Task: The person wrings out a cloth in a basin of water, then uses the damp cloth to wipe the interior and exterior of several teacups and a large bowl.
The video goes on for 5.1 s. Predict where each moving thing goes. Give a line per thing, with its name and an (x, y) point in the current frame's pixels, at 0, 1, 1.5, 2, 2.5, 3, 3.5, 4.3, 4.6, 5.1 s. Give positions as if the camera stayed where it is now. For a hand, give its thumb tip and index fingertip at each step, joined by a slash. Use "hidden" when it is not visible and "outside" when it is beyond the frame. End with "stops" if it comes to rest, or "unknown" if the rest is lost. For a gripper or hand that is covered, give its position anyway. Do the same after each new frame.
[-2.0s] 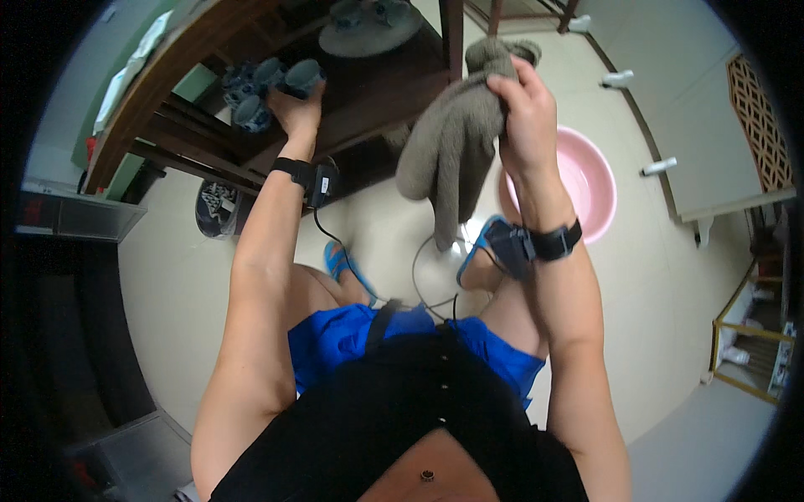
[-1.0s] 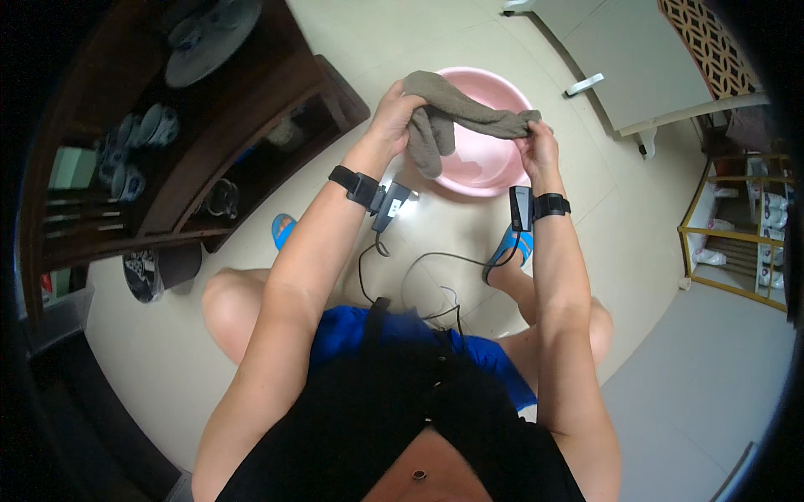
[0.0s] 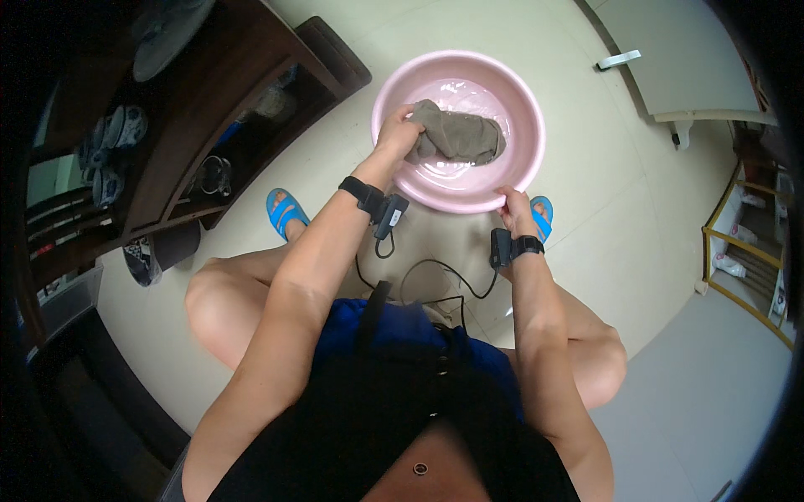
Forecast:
gray-brown cloth: (456, 134) (448, 128) (444, 159) (427, 148) (431, 163) (433, 152) (427, 152) (453, 153) (453, 149) (438, 166)
pink plastic basin: (459, 132) (444, 158) stops
left hand: (421, 127)/(423, 110) (419, 100)/(436, 85) (422, 157)/(403, 133) (414, 127)/(439, 140) (432, 146)/(442, 146) (428, 164)/(418, 142) (425, 128)/(446, 142) (445, 141)/(448, 139) (432, 151)/(413, 129) (424, 144)/(416, 149)
right hand: (497, 188)/(500, 184) (490, 159)/(480, 158) (461, 166)/(488, 141) (429, 164)/(428, 137) (437, 141)/(442, 138) (442, 185)/(438, 155) (426, 182)/(415, 148) (475, 135)/(460, 145) (478, 151)/(480, 152) (433, 164)/(438, 149)

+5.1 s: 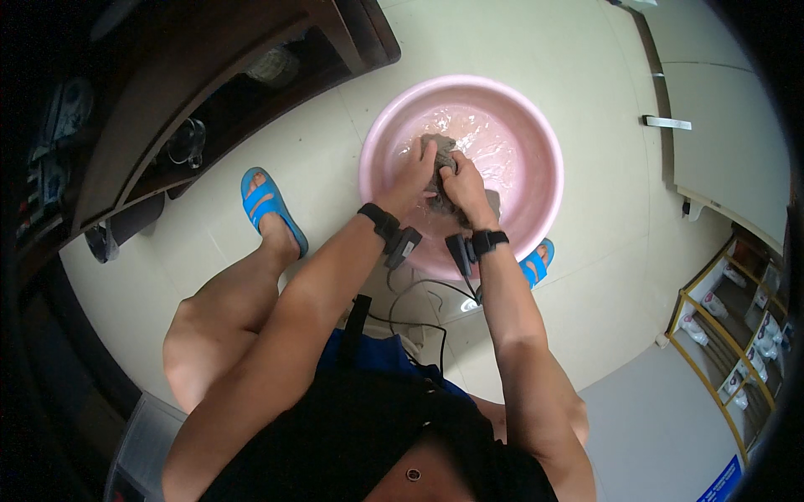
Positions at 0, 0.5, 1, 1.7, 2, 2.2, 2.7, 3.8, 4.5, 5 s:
gray-brown cloth: (443, 173) (452, 176) (458, 178) (446, 178) (450, 196) (455, 193) (453, 190) (445, 182) (512, 166) (459, 172)
left hand: (434, 146)/(421, 145) (447, 149)/(456, 157) (434, 152)/(422, 120) (449, 138)/(464, 154) (452, 147)/(464, 156) (454, 143)/(443, 154) (445, 160)/(439, 146) (431, 164)/(431, 135) (483, 149)/(503, 129) (432, 161)/(430, 153)
right hand: (439, 172)/(448, 153) (443, 172)/(451, 166) (492, 178)/(507, 151) (433, 194)/(435, 177) (462, 157)/(465, 157) (481, 156)/(488, 153) (471, 173)/(480, 148) (463, 187)/(477, 174) (518, 183)/(540, 154) (457, 218)/(458, 197)

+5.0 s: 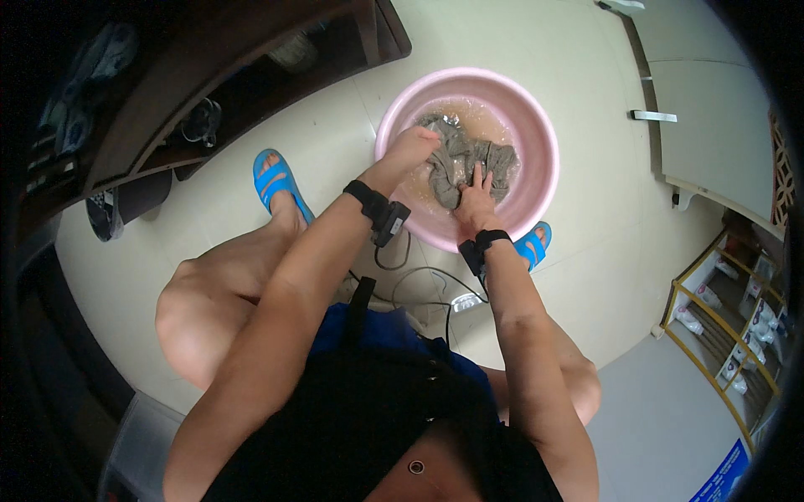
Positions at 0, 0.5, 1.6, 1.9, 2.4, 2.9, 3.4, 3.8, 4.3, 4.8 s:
gray-brown cloth: (464, 159) (485, 171) (514, 169) (502, 174) (492, 154) (483, 166) (501, 156) (525, 158) (514, 161) (530, 187)
left hand: (440, 147)/(438, 140) (460, 127)/(493, 145) (506, 149)/(521, 146) (496, 144)/(512, 152) (500, 200)/(475, 133) (483, 200)/(493, 134) (506, 139)/(505, 143) (521, 131)/(533, 146) (558, 159)/(546, 159) (529, 202)/(511, 174)
right hand: (461, 204)/(461, 186) (523, 197)/(504, 168) (547, 166)/(518, 140) (554, 167)/(527, 132) (515, 128)/(502, 122) (490, 135)/(485, 116) (538, 144)/(518, 130) (577, 146)/(547, 123) (548, 114)/(529, 115) (545, 113)/(521, 105)

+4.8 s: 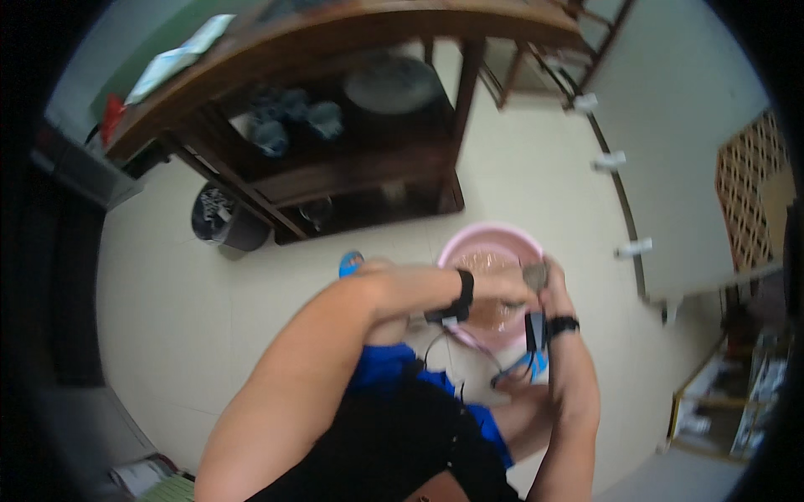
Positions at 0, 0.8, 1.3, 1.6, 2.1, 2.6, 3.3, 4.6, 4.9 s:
gray-brown cloth: (531, 280) (520, 253) (543, 225) (532, 215) (546, 236) (542, 264) hidden (521, 208) (529, 212)
left hand: (528, 281)/(517, 268) (525, 272)/(514, 242) (531, 196)/(535, 225) (531, 172)/(547, 205) (535, 187)/(534, 206) (566, 219)/(550, 229) (575, 247)/(560, 248) (527, 181)/(523, 197) (532, 197)/(516, 188)
right hand: (541, 232)/(527, 229) (539, 215)/(531, 224) (567, 201)/(567, 200) (540, 221)/(550, 219) (589, 225)/(568, 236) (551, 240)/(535, 239) (544, 235)/(529, 240) (527, 206)/(531, 204) (556, 210)/(545, 214)

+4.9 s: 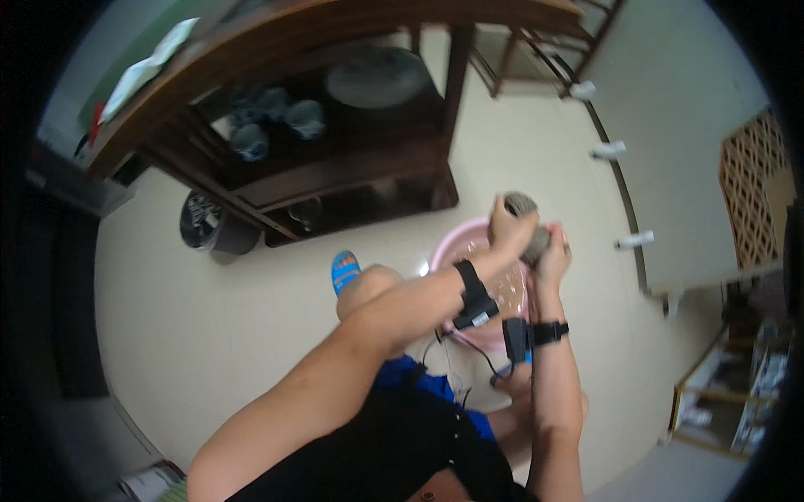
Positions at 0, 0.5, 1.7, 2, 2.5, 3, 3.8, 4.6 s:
gray-brown cloth: (529, 228) (518, 229) (517, 216) (505, 209) (479, 207) (456, 223) (371, 209) (279, 219)
pink plastic basin: (485, 284) (485, 284) (530, 268) (530, 256) (538, 253) (531, 256) stops
left hand: (533, 213)/(516, 203) (521, 195)/(500, 184) (510, 174)/(516, 184) (494, 162)/(500, 171) (469, 148)/(471, 156) (468, 179)/(459, 166) (356, 174)/(356, 164) (239, 179)/(263, 169)
right hand: (557, 226)/(545, 230) (565, 224)/(546, 213) (521, 323)/(522, 318) (525, 303)/(524, 302) (531, 295)/(521, 296) (502, 205)/(471, 205) (403, 189)/(395, 185) (307, 205)/(314, 206)

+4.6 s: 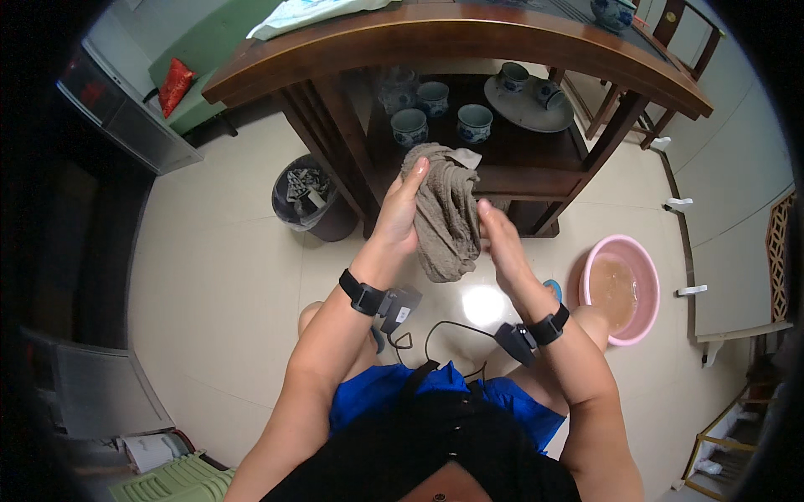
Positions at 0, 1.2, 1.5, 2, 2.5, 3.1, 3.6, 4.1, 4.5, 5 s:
gray-brown cloth: (445, 211) (529, 188) (545, 210) (507, 167) (482, 228) (467, 213) (543, 207) (500, 197) (477, 197) (488, 194)
blue-and-white porcelain teacup: (474, 124) (465, 128) (465, 144) (475, 195) (455, 206) (398, 162) (452, 159) (475, 196) (467, 191) (458, 186)
left hand: (421, 159)/(440, 158) (482, 142)/(442, 117) (471, 142)/(457, 134) (473, 195)/(481, 170) (451, 205)/(464, 188) (377, 155)/(406, 143) (462, 165)/(456, 142) (490, 200)/(493, 173) (474, 180)/(480, 173) (447, 152)/(487, 162)
right hand: (481, 204)/(469, 207) (537, 208)/(543, 180) (573, 175)/(559, 165) (518, 187)/(509, 167) (483, 190)/(488, 171) (505, 222)/(506, 214) (571, 208)/(539, 183) (490, 181)/(495, 145) (483, 185)/(497, 179) (477, 179)/(491, 147)

